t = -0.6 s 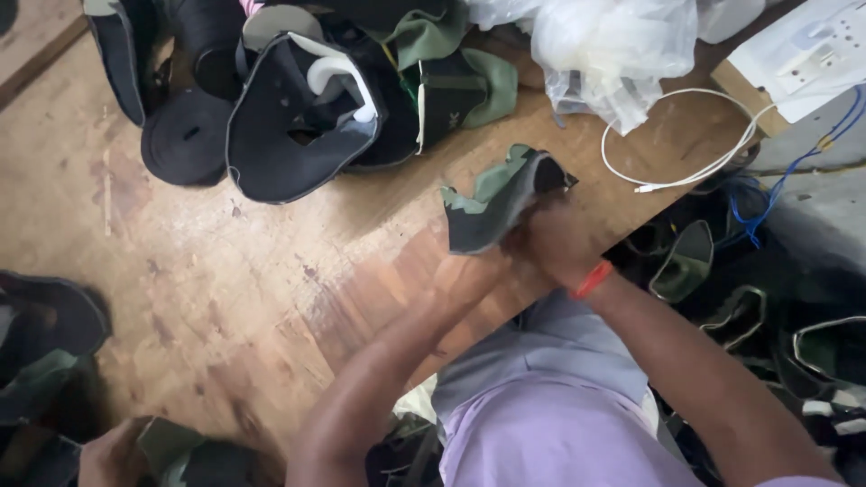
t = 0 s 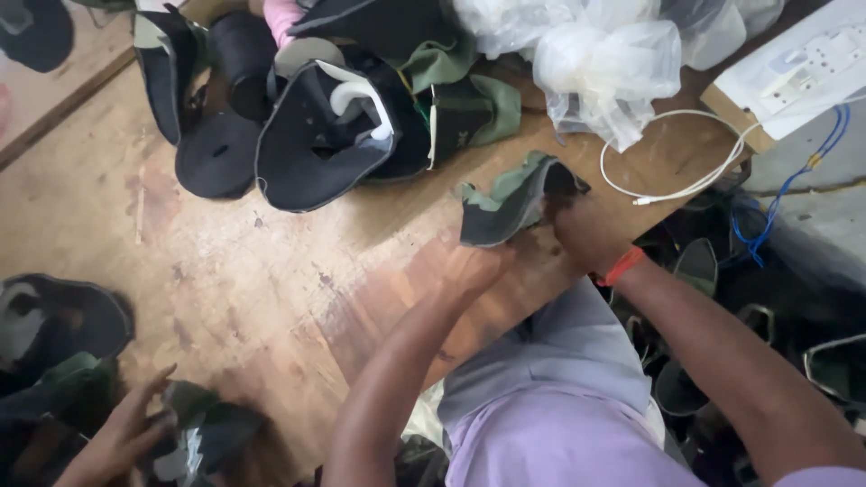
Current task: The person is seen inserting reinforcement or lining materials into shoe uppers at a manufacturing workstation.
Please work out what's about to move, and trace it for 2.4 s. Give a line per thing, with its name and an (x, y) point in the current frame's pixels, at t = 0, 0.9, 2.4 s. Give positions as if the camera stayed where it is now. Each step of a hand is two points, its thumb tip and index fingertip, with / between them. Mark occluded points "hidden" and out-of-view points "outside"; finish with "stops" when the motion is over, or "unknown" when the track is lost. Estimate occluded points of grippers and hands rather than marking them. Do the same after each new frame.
green and black shoe upper: (517, 200) (453, 211) (460, 214)
left hand: (513, 259)/(520, 253) (458, 227)/(462, 224) (469, 209)/(471, 189)
right hand: (550, 228)/(542, 211) (495, 223)/(485, 209) (501, 233)/(501, 221)

